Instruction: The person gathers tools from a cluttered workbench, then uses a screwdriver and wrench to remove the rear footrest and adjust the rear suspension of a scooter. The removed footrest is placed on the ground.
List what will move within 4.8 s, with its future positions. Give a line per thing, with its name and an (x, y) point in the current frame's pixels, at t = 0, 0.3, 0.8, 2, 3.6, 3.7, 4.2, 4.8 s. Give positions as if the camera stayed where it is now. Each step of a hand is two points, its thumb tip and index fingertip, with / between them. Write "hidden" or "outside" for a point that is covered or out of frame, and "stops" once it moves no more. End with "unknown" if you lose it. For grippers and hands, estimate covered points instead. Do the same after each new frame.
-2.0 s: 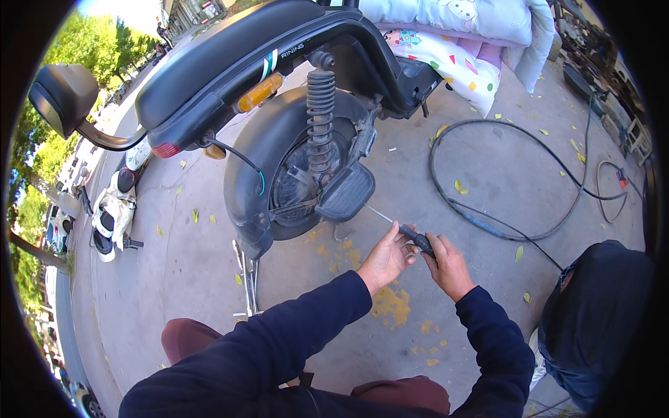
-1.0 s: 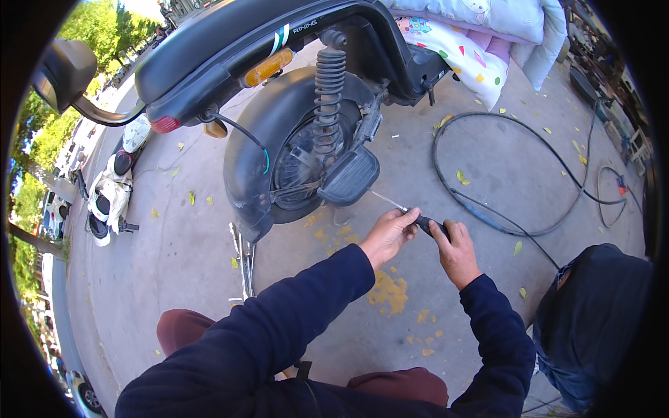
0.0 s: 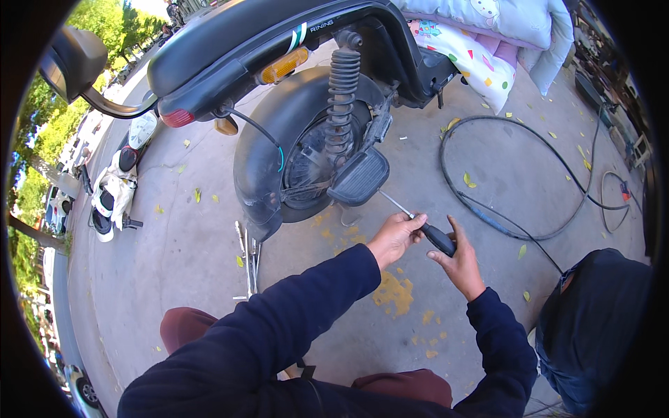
black-handled screwdriver: (422, 225) (422, 223) (422, 223) (424, 223) (436, 256) (441, 268) (441, 285) (440, 287)
black ribbed footrest cover: (360, 177) (360, 177) (360, 177) (360, 177) (390, 198) (404, 216) (416, 235) (451, 232)
left hand: (423, 214)/(424, 217) (425, 212)/(426, 216) (425, 214)/(424, 216) (421, 212)/(424, 212) (394, 218)/(395, 215) (405, 234)/(406, 231) (413, 239)/(416, 243) (436, 264)/(437, 278)
right hand: (437, 247)/(445, 223) (439, 246)/(444, 230) (442, 244)/(449, 224) (452, 238)/(446, 233) (450, 284)/(455, 269) (457, 293)/(460, 281) (452, 308)/(453, 299) (443, 309)/(440, 300)

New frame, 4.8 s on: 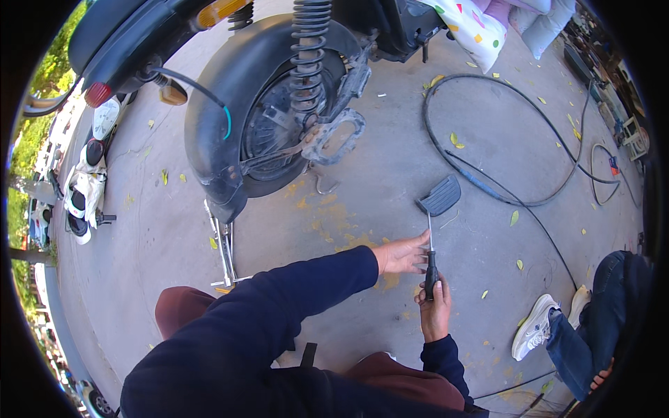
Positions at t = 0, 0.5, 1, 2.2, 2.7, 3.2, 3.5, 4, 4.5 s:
black-handled screwdriver: (432, 258) (228, 262) (256, 202) (251, 171) (251, 171) hidden hidden hidden hidden
silver T-handle socket wrench: (228, 262) (228, 262) (228, 262) (233, 255) (253, 248) (370, 249) (393, 223) (402, 217) (393, 211)
long silver socket wrench: (222, 249) (222, 249) (222, 249) (199, 213) (202, 227) stops
left hand: (425, 232)/(426, 246) (237, 262)/(238, 261) (246, 196)/(246, 188) (213, 235)/(210, 236) (243, 252)/(238, 261) (352, 195)/(362, 204) (363, 174)/(369, 185) (421, 189)/(408, 191) (443, 284)/(425, 292)
right hand: (437, 283)/(432, 272) (349, 297)/(348, 288) (290, 304)/(292, 299) (253, 280)/(249, 274) (260, 242)/(273, 246) (409, 271)/(399, 253) (421, 241)/(404, 245) (423, 231)/(412, 239) (427, 237)/(427, 227)

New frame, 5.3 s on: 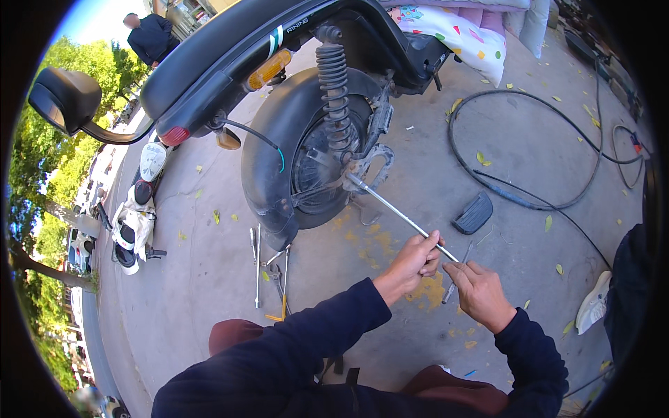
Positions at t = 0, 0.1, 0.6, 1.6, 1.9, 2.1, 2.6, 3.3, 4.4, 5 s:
silver T-handle socket wrench: (425, 235) (426, 236) (431, 232) (435, 226) (434, 232) (442, 226) (446, 223) (434, 228) (441, 228) (445, 241)
left hand: (436, 229)/(441, 245) (435, 230)/(440, 246) (440, 226)/(445, 241) (446, 223)/(451, 234) (464, 236)/(467, 251) (466, 233)/(468, 246) (463, 225)/(465, 238) (455, 230)/(456, 239) (444, 218)/(444, 224) (453, 232)/(457, 249)
right hand: (460, 289)/(448, 270) (457, 287)/(446, 268) (452, 267)/(445, 242) (489, 253)/(485, 232) (454, 306)/(433, 293) (463, 294)/(440, 280) (486, 250)/(474, 244) (500, 257)/(508, 218) (476, 285)/(478, 297) (469, 295)/(475, 263)

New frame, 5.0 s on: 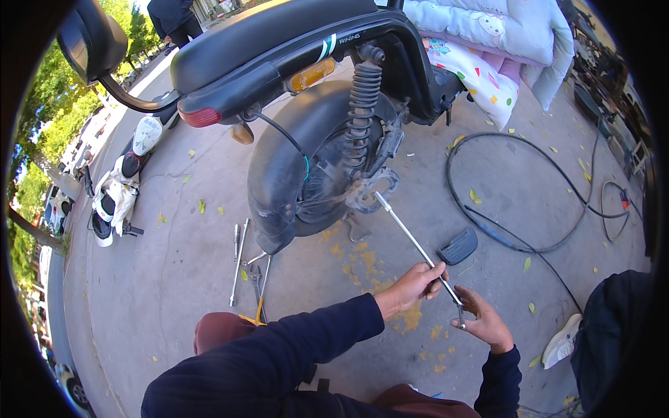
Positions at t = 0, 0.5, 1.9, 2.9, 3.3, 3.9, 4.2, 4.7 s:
silver T-handle socket wrench: (434, 269) (423, 257) (435, 250) (435, 250) (434, 250) (433, 252) (435, 244) (439, 249)
left hand: (442, 261)/(444, 278) (432, 251)/(433, 268) (503, 240)/(487, 250) (449, 248)/(454, 263) (450, 250)/(451, 262) (444, 247)/(445, 258) (444, 241)/(446, 251) (439, 237)/(440, 247)
right hand: (450, 320)/(458, 292) (438, 280)/(433, 284) (451, 259)/(446, 266) (456, 286)/(469, 254) (476, 280)/(469, 258) (486, 267)/(474, 252) (457, 294)/(449, 271) (468, 290)/(461, 263)

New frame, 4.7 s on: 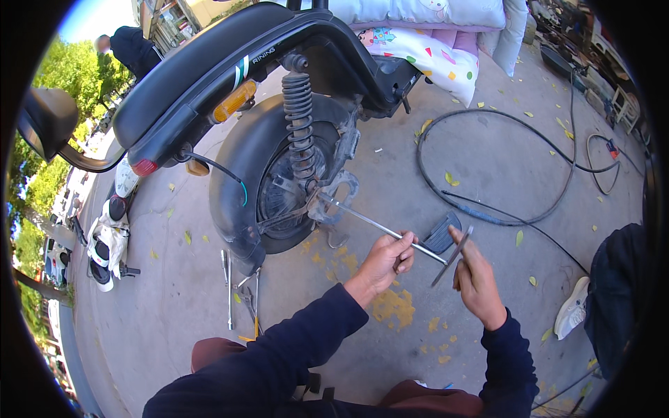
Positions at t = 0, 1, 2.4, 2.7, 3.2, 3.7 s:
silver T-handle socket wrench: (412, 245) (414, 246) (411, 250) (448, 300) (448, 306) (435, 306)
gray metal footrest bracket: (332, 199) (332, 199) (340, 202) (412, 250) (417, 255) (419, 257)
left hand: (409, 232)/(413, 242) (413, 234)/(415, 244) (338, 210)/(352, 211) (402, 247)/(413, 255) (406, 259)/(406, 272) (330, 235)/(328, 230)
right hand: (450, 282)/(437, 255) (463, 283)/(457, 280) (443, 280)/(433, 259) (460, 319)/(456, 317) (462, 323)/(447, 326) (445, 325)/(432, 325)

